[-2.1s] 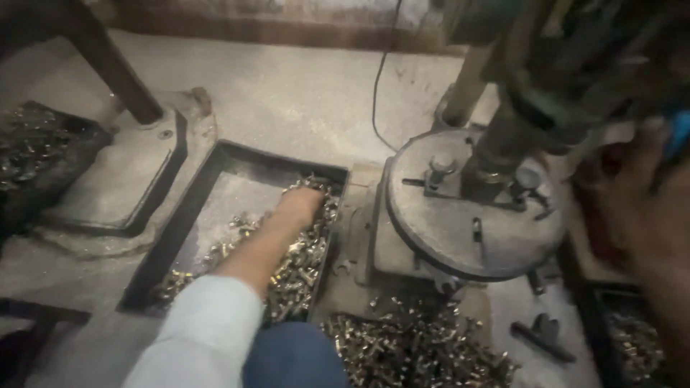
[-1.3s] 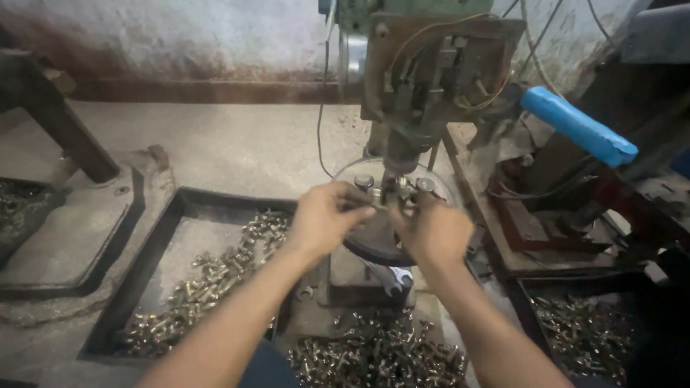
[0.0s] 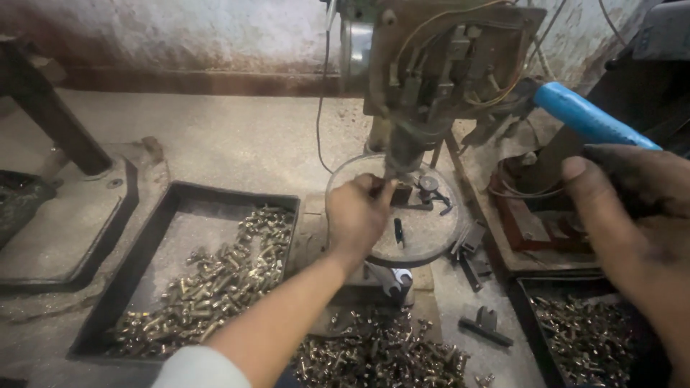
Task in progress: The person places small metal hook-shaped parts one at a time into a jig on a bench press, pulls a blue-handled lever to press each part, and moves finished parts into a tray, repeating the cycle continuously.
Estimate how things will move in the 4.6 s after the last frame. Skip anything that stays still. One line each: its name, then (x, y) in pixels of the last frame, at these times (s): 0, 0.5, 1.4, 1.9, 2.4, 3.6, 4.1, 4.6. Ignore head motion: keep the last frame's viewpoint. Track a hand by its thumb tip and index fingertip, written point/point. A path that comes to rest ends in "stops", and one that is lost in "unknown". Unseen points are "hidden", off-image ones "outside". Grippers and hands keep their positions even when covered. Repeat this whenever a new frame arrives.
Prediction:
blue-handled press lever: (595, 122) (544, 129) hidden hidden hidden (595, 113) stops
small metal hook part: (400, 181) (385, 180) (385, 180) (385, 180) (385, 180) hidden hidden hidden
small metal hook part: hidden hidden hidden hidden (234, 224) (394, 182) (380, 180) (380, 180)
left hand: (394, 184)/(384, 190) (283, 203)/(273, 201) (259, 243)/(258, 240) (266, 257)/(263, 256) (233, 217)/(234, 214) (393, 202)/(387, 196) (347, 174)/(331, 172) (233, 271)/(228, 273)
right hand: (568, 166)/(583, 158) (522, 141)/(542, 151) unknown

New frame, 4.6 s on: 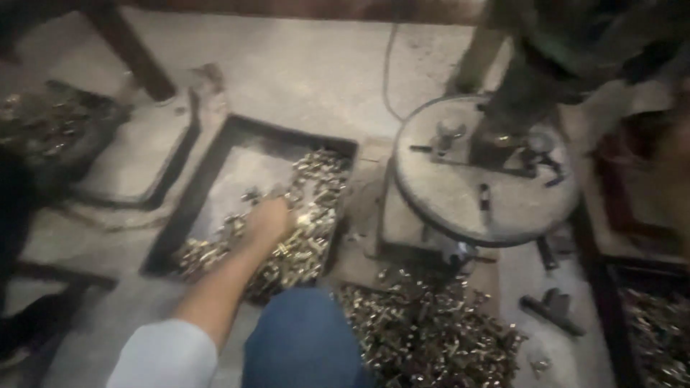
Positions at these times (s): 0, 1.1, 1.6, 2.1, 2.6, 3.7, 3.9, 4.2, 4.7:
small metal hook part: (503, 140) (527, 133) hidden hidden hidden hidden hidden hidden hidden
small metal hook part: hidden (422, 144) (513, 132) (506, 150) (506, 150) (521, 156) (543, 247) hidden hidden
small metal hook part: hidden hidden hidden hidden hidden (469, 144) (496, 136) (494, 134) (496, 143)
left hand: (287, 215)/(282, 216) (411, 158)/(396, 145) (511, 148)/(478, 140) (397, 151)/(374, 143) (319, 244)/(318, 233) (474, 166)/(469, 152) (517, 155)/(485, 142) (495, 145)/(451, 127) (313, 214)/(309, 203)
right hand: (643, 138)/(673, 117) (480, 147)/(520, 147) (582, 257)/(615, 229) outside outside (496, 187)/(534, 197) (570, 232)/(602, 208) outside (668, 126)/(677, 136)

